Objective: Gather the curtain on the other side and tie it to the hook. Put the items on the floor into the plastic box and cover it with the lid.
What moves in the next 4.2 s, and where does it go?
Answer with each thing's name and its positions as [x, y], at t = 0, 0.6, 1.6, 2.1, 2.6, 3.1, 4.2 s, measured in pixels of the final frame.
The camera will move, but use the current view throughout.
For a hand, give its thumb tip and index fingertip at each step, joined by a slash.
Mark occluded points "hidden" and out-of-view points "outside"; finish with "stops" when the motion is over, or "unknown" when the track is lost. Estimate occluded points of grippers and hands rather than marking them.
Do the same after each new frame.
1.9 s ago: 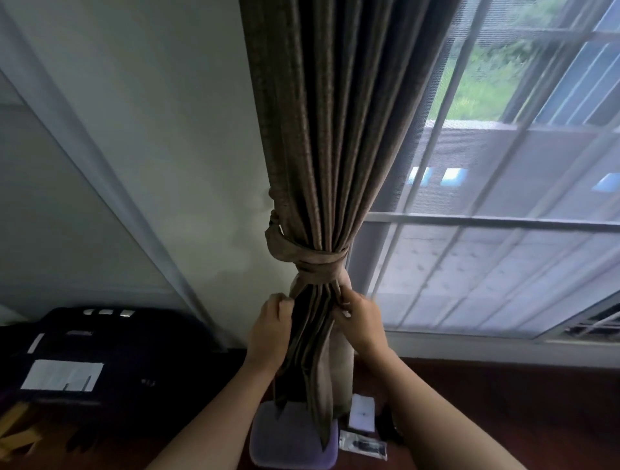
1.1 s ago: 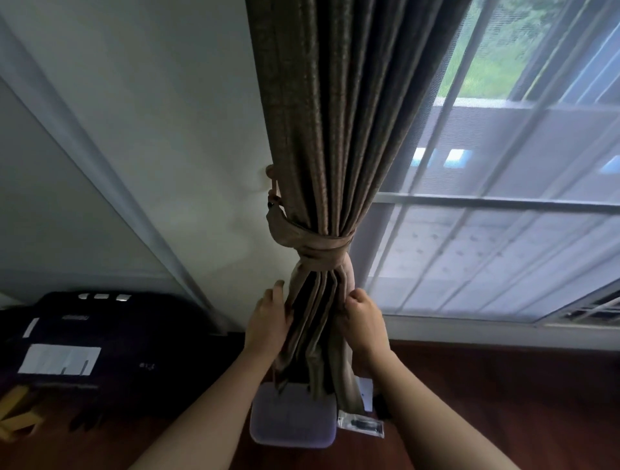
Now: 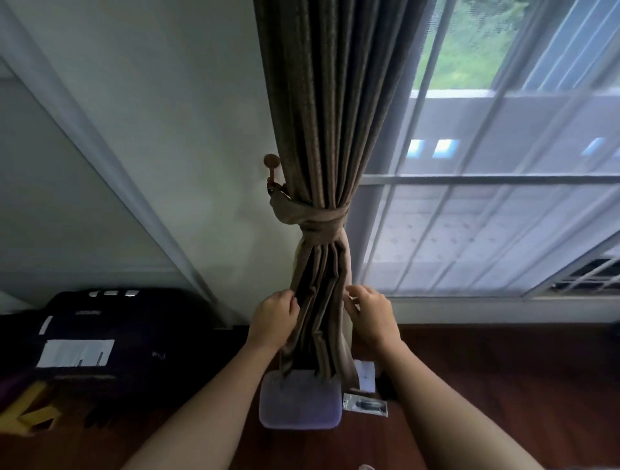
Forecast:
brown pleated curtain: [323, 223] [274, 185] stops
translucent purple plastic box: [300, 400] [300, 400] [304, 407] [292, 436] [358, 466] [394, 458] [389, 458]
translucent purple lid: [300, 399] [300, 399] [304, 405] [292, 434] [358, 464] [394, 456] [389, 455]
left hand: [294, 299]/[289, 302] [297, 410]/[284, 391] [269, 411]/[256, 409] [256, 445]/[248, 445] outside outside/[351, 461] outside/[419, 469]
right hand: [344, 295]/[347, 292] [371, 437]/[375, 427] [330, 410]/[343, 396] [323, 447]/[337, 424] outside/[404, 450] outside/[433, 454] outside

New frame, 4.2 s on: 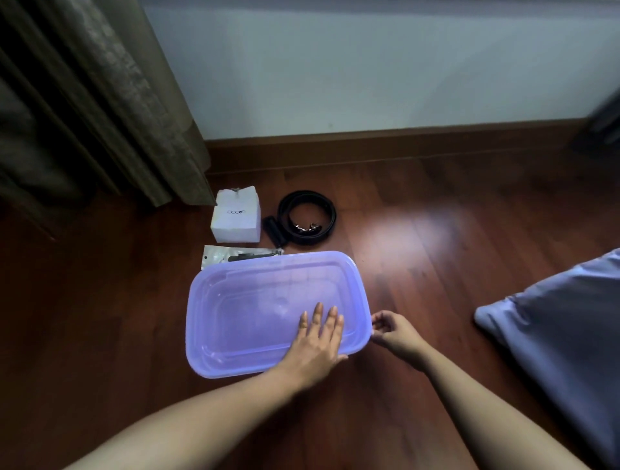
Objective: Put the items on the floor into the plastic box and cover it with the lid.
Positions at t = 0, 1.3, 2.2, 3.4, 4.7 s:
translucent purple plastic box: [277, 318] [279, 312] [286, 308] stops
translucent purple lid: [277, 312] [279, 307] [286, 304] [224, 268] [90, 341]
left hand: [346, 360]/[333, 326] [357, 348]/[345, 316] [200, 286]/[182, 299] [137, 254]/[133, 265] [79, 250]/[68, 239]
right hand: [368, 336]/[369, 329] [368, 335]/[370, 326] [358, 290]/[366, 288] [301, 248]/[318, 232] [163, 246]/[187, 223]

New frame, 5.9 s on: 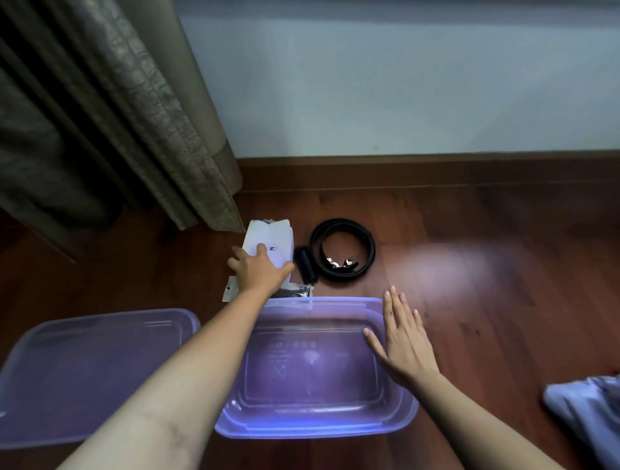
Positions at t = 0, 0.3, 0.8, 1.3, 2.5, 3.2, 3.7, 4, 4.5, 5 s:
small white cardboard box: [269, 248] [271, 245] [296, 326] [263, 354] stops
coiled black belt: [342, 250] [342, 250] [342, 250] [342, 250] [343, 246] [342, 342] [347, 354] stops
small black cylinder: [305, 265] [305, 265] [305, 265] [305, 265] [305, 265] [305, 265] [305, 265] [305, 265] [303, 257] [341, 285]
left hand: [290, 262]/[260, 246] [291, 258]/[262, 243] [312, 372]/[291, 317] [297, 380]/[265, 337] [335, 265]/[340, 257] [297, 359]/[318, 361] [322, 367]/[329, 363] [324, 305]/[328, 302] [311, 271]/[309, 261] [325, 297]/[333, 292]
right hand: [367, 330]/[388, 292] [370, 326]/[389, 294] [380, 326]/[390, 293] [377, 329]/[390, 294] [382, 325]/[387, 291] [392, 304]/[382, 291] [374, 313]/[383, 287] [379, 312]/[384, 287] [379, 313]/[383, 286] [385, 311]/[385, 288]

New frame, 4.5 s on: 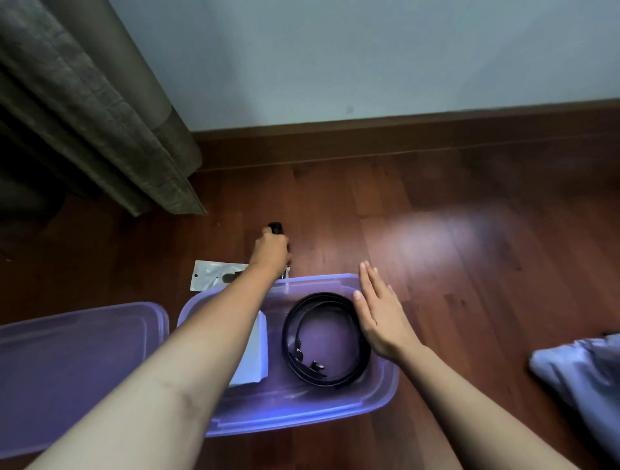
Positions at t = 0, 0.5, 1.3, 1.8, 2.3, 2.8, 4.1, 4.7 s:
translucent purple plastic box: [289, 354] [287, 354] [286, 354] [286, 354] [284, 354] [287, 353] [277, 361] [277, 361]
translucent purple lid: [68, 373] [68, 373] [68, 373] [68, 373] [68, 373] [68, 373] [67, 378] [23, 383]
small black cylinder: [277, 237] [314, 265] [333, 327] [321, 329] stops
flat plastic packet with tool: [231, 276] [231, 276] [231, 276] [231, 276] [252, 245] [283, 410] [270, 408] [270, 408]
left hand: [286, 251]/[284, 240] [296, 279]/[305, 274] [313, 339]/[323, 329] [243, 257]/[248, 247] [232, 248]/[236, 237] [257, 397]/[283, 396] outside outside
right hand: [356, 292]/[362, 262] [362, 290]/[364, 264] [359, 292]/[363, 264] [358, 292]/[364, 264] [359, 292]/[365, 264] [358, 293]/[365, 265] [110, 372]/[156, 327] [79, 354]/[138, 312]

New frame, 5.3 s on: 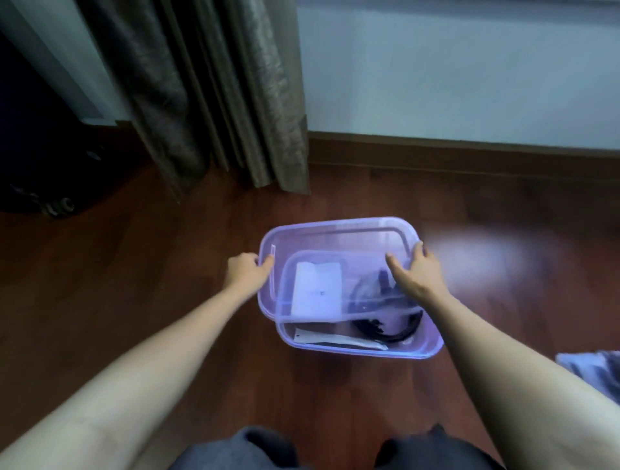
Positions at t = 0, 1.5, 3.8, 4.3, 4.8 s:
translucent purple plastic box: [356, 308] [365, 310] hidden [132, 185] [135, 165]
translucent purple lid: [341, 269] [363, 305] hidden [134, 180] [137, 161]
small white cardboard box: [318, 292] [318, 292] hidden [106, 182] [112, 162]
coiled black belt: [386, 306] [386, 306] hidden [170, 190] [171, 169]
left hand: [272, 256]/[265, 275] [290, 273]/[280, 261] unknown
right hand: [391, 258]/[415, 256] [427, 302]/[439, 289] unknown

